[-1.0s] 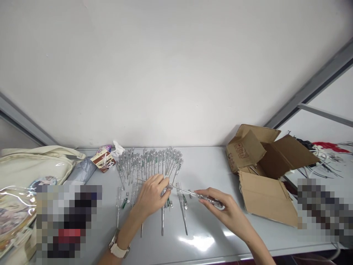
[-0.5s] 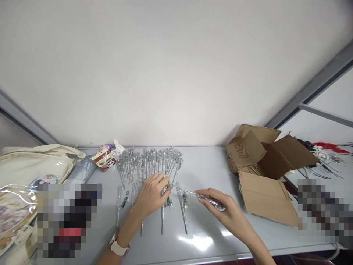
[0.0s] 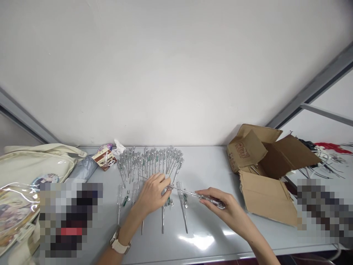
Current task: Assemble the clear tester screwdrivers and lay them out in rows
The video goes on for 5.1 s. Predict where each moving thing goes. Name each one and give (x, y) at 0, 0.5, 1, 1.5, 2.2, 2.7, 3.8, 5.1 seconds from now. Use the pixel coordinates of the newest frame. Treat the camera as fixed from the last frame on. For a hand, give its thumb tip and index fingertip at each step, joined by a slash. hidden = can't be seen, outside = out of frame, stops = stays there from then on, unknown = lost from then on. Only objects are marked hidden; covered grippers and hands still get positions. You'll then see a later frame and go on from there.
clear tester screwdriver: (200, 197) (203, 189) (200, 194) (200, 195) (198, 197) (195, 197) stops
right hand: (201, 198)/(194, 192) (203, 192)/(197, 188) (202, 196)/(194, 189) (201, 197)/(194, 191) (199, 197)/(193, 199) (195, 199)/(189, 201) (195, 196)/(188, 197) (192, 194)/(189, 204)

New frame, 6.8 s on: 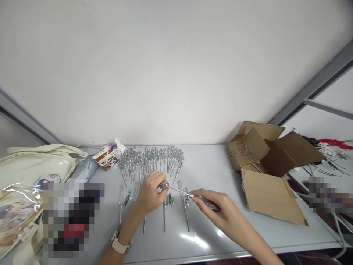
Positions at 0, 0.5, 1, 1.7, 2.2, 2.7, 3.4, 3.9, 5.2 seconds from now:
clear tester screwdriver: (194, 197) (195, 196) (195, 196) (197, 196) (198, 197) (198, 200) (196, 197) (197, 199) (219, 185)
clear tester screwdriver: (157, 185) (155, 182) (155, 181) (157, 184) (158, 183) (159, 185) (158, 187) (159, 188) (171, 188)
left hand: (161, 185)/(160, 188) (161, 183)/(164, 187) (163, 181)/(164, 188) (164, 182)/(164, 189) (164, 186)/(164, 191) (164, 188)/(166, 193) (163, 191)/(162, 194) (164, 191)/(162, 194) (188, 193)/(177, 197)
right hand: (195, 199)/(188, 201) (195, 196)/(193, 207) (195, 194)/(192, 205) (196, 194)/(194, 205) (196, 196)/(196, 209) (199, 198)/(196, 210) (201, 201)/(191, 194) (197, 198)/(198, 213) (222, 185)/(221, 178)

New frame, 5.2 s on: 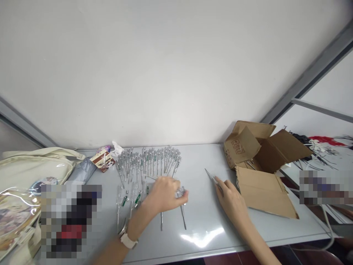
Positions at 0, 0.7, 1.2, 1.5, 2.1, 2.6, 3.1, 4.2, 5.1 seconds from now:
clear tester screwdriver: (168, 187) (190, 177) (195, 180) (195, 177) (190, 172) (197, 197) (197, 204) stops
left hand: (184, 191)/(174, 196) (204, 192)/(198, 186) (201, 188)/(198, 192) (198, 184)/(195, 192) (195, 179)/(200, 184) (201, 183)/(201, 176) (196, 183)/(195, 178) (83, 201)/(79, 187) (86, 201)/(83, 190)
right hand: (218, 183)/(216, 177) (206, 183)/(206, 196) (209, 194)/(215, 204) (206, 194)/(209, 203) (206, 193)/(207, 198) (206, 193)/(207, 199) (205, 190)/(207, 197) (201, 187)/(202, 193) (200, 187)/(201, 194)

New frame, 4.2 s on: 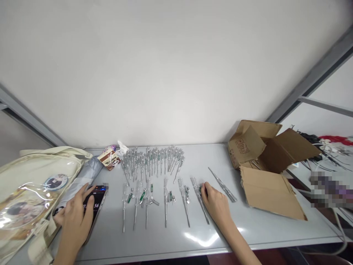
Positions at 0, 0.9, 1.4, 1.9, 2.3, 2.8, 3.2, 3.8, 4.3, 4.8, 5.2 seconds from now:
clear tester screwdriver: (178, 170) (178, 170) (178, 170) (178, 170) (178, 170) (178, 170) (178, 170) (178, 167) (189, 163) (164, 189) (157, 182)
left hand: (91, 196)/(87, 184) (94, 197)/(91, 187) (94, 195)/(92, 186) (91, 197)/(89, 187) (138, 207)/(141, 207) (153, 206)/(158, 208) (162, 191)/(165, 195) (172, 192)/(174, 196) (168, 187)/(172, 183) (162, 188)/(170, 183) (168, 183)/(166, 180)
right hand: (204, 186)/(205, 192) (203, 186)/(205, 192) (203, 186)/(205, 193) (203, 186)/(205, 192) (202, 186)/(203, 193) (203, 172)/(201, 175) (185, 156)/(186, 158) (184, 157)/(186, 162) (194, 146)/(198, 148) (178, 194)/(178, 184) (223, 183)/(227, 185)

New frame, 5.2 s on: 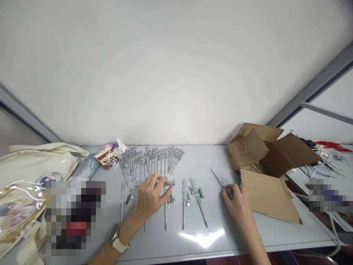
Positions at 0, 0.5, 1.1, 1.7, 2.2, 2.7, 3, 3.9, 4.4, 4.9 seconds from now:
clear tester screwdriver: (223, 185) (201, 190) (199, 190) (201, 194) (198, 193) (199, 194) (200, 195) (199, 197) (196, 198) (196, 198)
left hand: (169, 185)/(167, 182) (164, 182)/(169, 175) (167, 188)/(171, 185) (172, 190)/(171, 189) (173, 192)/(172, 191) (173, 192)/(172, 193) (171, 193)/(170, 196) (171, 193)/(169, 198) (169, 190)/(164, 199) (172, 194)/(167, 201)
right hand: (223, 185)/(227, 187) (206, 196)/(199, 189) (204, 194)/(195, 185) (205, 196)/(199, 194) (198, 196)/(191, 192) (200, 197)/(189, 191) (200, 198)/(189, 191) (200, 199)/(189, 195) (199, 201)/(190, 193) (193, 196)/(196, 212)

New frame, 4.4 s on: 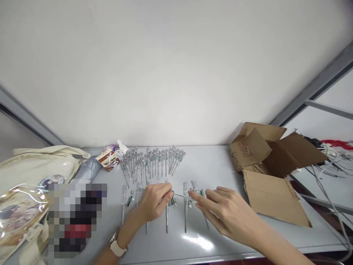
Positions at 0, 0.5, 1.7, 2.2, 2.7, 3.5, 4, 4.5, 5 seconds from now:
clear tester screwdriver: (197, 200) (197, 201) (191, 197) (194, 188) (219, 178) (225, 181) stops
clear tester screwdriver: (158, 192) (157, 192) (156, 190) (154, 189) (158, 193) (165, 185) (169, 185) (210, 176) (205, 172)
left hand: (170, 192)/(165, 201) (173, 196)/(169, 203) (167, 190)/(159, 196) (166, 190)/(157, 195) (169, 193)/(161, 198) (181, 195)/(177, 195) (186, 190)/(185, 192) (215, 188)/(215, 190) (210, 180)/(216, 182)
right hand: (201, 204)/(192, 195) (194, 199)/(198, 215) (191, 199)/(188, 193) (195, 190)/(193, 184) (218, 177)/(217, 172) (185, 186)/(188, 202) (205, 184)/(206, 197) (226, 193)/(227, 204) (222, 193)/(223, 201)

